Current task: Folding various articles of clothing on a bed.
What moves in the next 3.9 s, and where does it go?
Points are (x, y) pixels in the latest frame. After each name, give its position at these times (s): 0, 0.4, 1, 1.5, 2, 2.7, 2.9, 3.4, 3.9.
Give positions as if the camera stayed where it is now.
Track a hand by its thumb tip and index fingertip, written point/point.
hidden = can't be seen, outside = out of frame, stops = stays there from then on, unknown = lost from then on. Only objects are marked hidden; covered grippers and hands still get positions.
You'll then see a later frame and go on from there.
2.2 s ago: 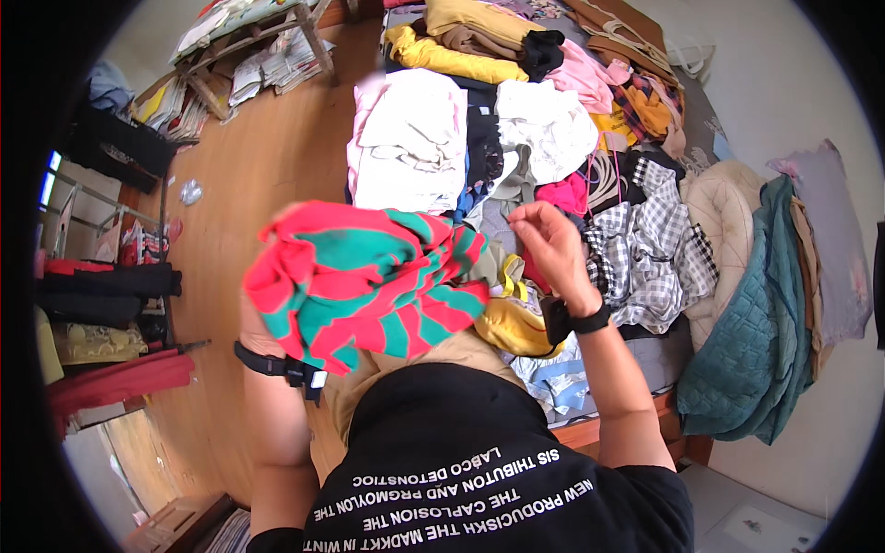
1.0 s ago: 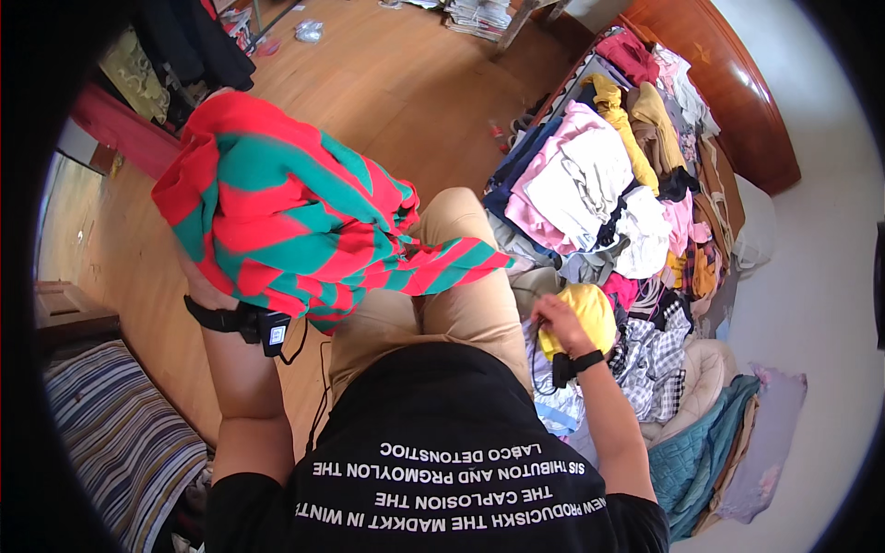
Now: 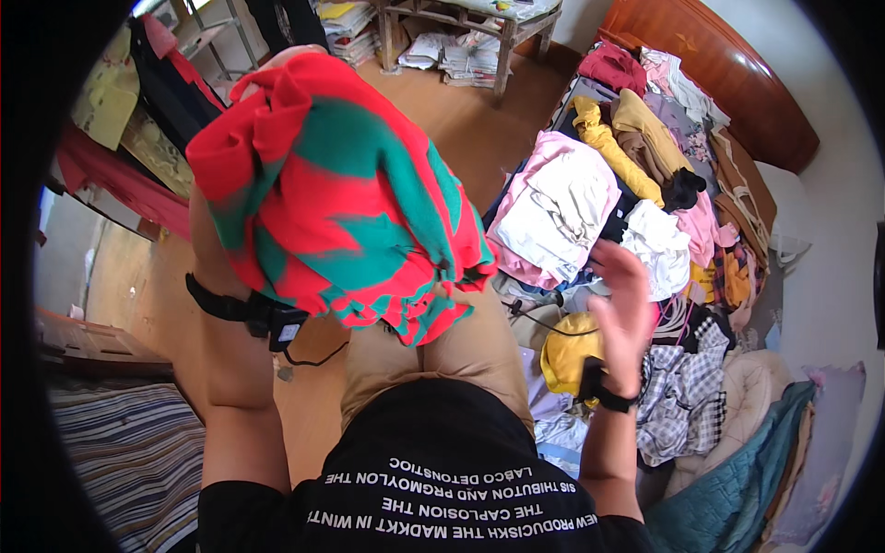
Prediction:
red and green striped garment: (339, 194) (367, 200) (321, 120) (362, 201) (316, 122) (343, 162) (346, 152) (337, 117) (340, 136)
left hand: (214, 152)/(263, 114) (171, 111)/(193, 93) (108, 123)/(121, 108) (231, 228)/(232, 220) (124, 142)/(121, 151) (165, 176)/(173, 160) (159, 168)/(167, 158) (134, 135)/(139, 124) (132, 168)/(141, 156)
right hand: (588, 296)/(613, 250) (538, 179)/(533, 160) (587, 66)/(575, 67) (511, 75)/(520, 38) (556, 28)/(552, 16) (549, 37)/(538, 25) (570, 41)/(561, 35) (549, 35)/(512, 42) (555, 27)/(545, 36)

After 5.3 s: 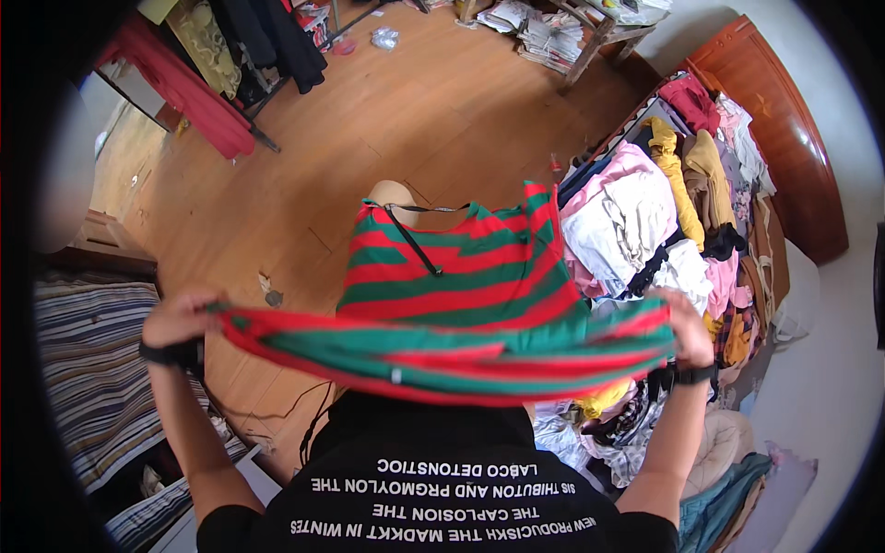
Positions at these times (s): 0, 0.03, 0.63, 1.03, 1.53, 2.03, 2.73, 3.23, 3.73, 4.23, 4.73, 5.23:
red and green striped garment: (449, 304) (449, 299) (436, 265) (429, 263) (431, 117) (493, 86) (535, 115) (534, 131) (597, 108) (572, 54) (646, 102) (767, 178)
left hand: (223, 326)/(231, 319) (224, 308)/(233, 300) (330, 324)/(334, 354) (306, 306)/(318, 303) (205, 71)/(213, 67) (273, 13)/(283, 6) (554, 6)/(570, 3) (565, 50)/(582, 37) (422, 97)/(429, 92) outside outside (741, 168)/(771, 160)
right hand: (654, 304)/(644, 298) (654, 283)/(643, 275) (536, 302)/(543, 301) (533, 271)/(533, 273) (684, 102)/(669, 100) (724, 121)/(719, 120) outside (563, 32)/(569, 1) (690, 30)/(698, 28) (699, 48)/(702, 46) (757, 92)/(756, 96) (767, 166)/(768, 160)

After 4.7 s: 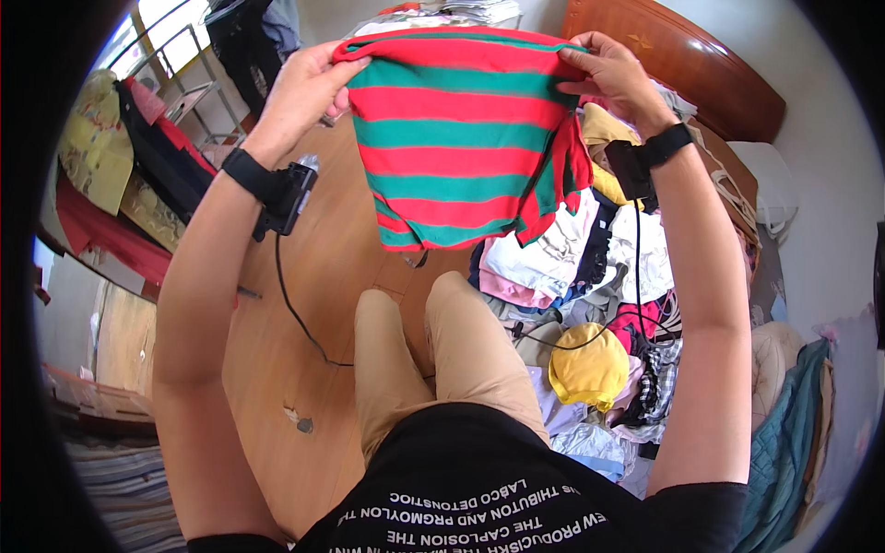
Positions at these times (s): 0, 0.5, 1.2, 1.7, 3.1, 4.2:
red and green striped garment: (460, 138) (597, 115) (561, 226) (538, 240) (546, 232) (554, 204)
black and white checkered pants: (657, 387) (657, 387) (657, 387) (657, 387) (657, 387) (700, 379)
left hand: (363, 63)/(368, 57) (559, 130)/(582, 100) (588, 278)/(581, 261) (505, 297)/(500, 292) (550, 296)/(551, 234) (465, 332)/(474, 320)
right hand: (563, 47)/(568, 51) (631, 98)/(629, 93) (618, 171)/(614, 165) (546, 172)/(539, 158) (550, 211)/(553, 185) (668, 421)/(693, 415)

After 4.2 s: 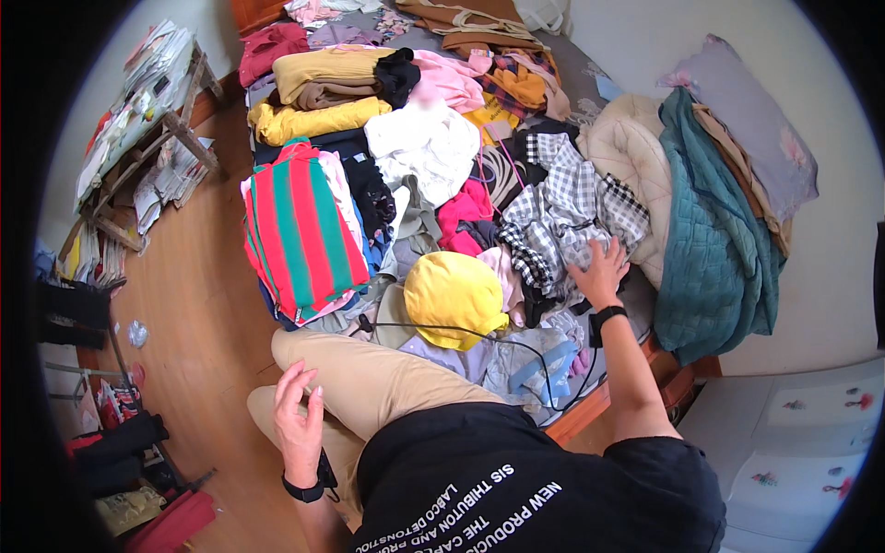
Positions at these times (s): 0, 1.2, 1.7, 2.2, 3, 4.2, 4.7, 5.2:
black and white checkered pants: (570, 214) (171, 393) (238, 423) (247, 428) (257, 468) (243, 434) (239, 497) (250, 528)
left hand: (315, 391)/(311, 374) (204, 444)/(174, 421) (244, 492)/(234, 479) (228, 455)/(206, 452) (260, 470)/(242, 461) (303, 531)/(286, 520) (249, 522)/(242, 504) (246, 505)/(240, 488)

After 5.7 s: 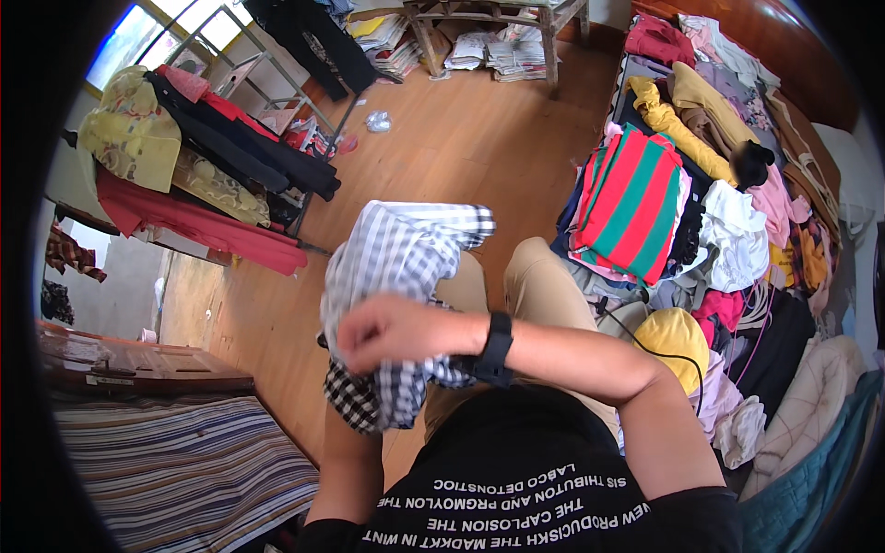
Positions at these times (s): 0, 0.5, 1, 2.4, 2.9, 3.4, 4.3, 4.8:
black and white checkered pants: (394, 297) (413, 309) (429, 279) (360, 218) (417, 243) (410, 199) (423, 165) (422, 157)
left hand: (390, 272)/(398, 261) (380, 296)/(387, 286) (289, 390)/(293, 386) (292, 279)/(274, 274) (351, 296)/(329, 293) (289, 195)/(270, 198) (295, 113)/(285, 110) (314, 99)/(310, 108)
right hand: (360, 357)/(364, 351) (404, 207)/(402, 213) (492, 103)/(485, 116) (454, 94)/(442, 93) (515, 97)/(493, 99) (524, 87)/(539, 72) (552, 72)/(562, 57) (530, 55)/(524, 65)

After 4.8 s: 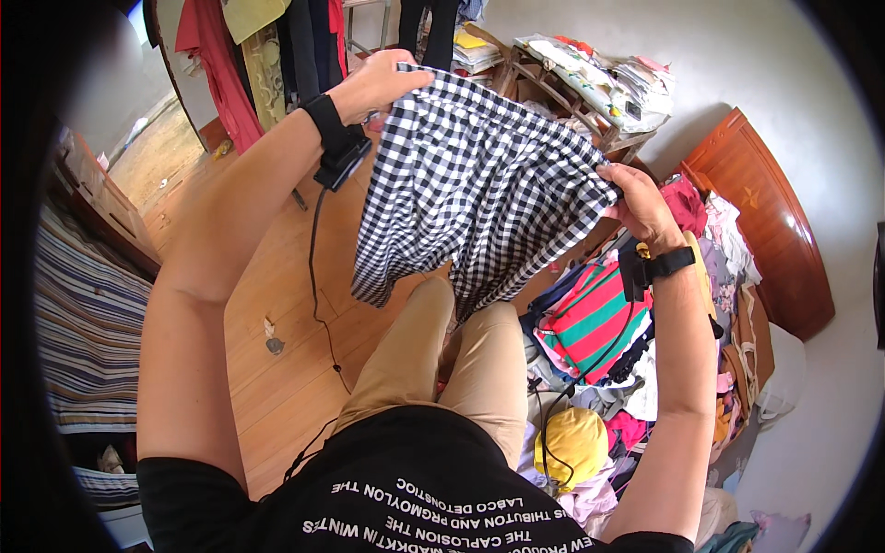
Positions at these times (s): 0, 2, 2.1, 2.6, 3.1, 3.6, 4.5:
black and white checkered pants: (477, 187) (483, 139) (484, 139) (499, 137) (437, 193) (503, 143) (677, 194)
left hand: (433, 79)/(418, 82) (368, 124)/(375, 121) (367, 124)/(374, 121) (363, 78)/(381, 72) (349, 74)/(363, 72) (403, 28)/(407, 27) (682, 22)/(684, 22)
right hand: (603, 166)/(592, 169) (655, 71)/(653, 59) (656, 70)/(653, 59) (715, 55)/(671, 54) (555, 137)/(534, 140) (639, 116)/(614, 111) (801, 179)/(790, 173)

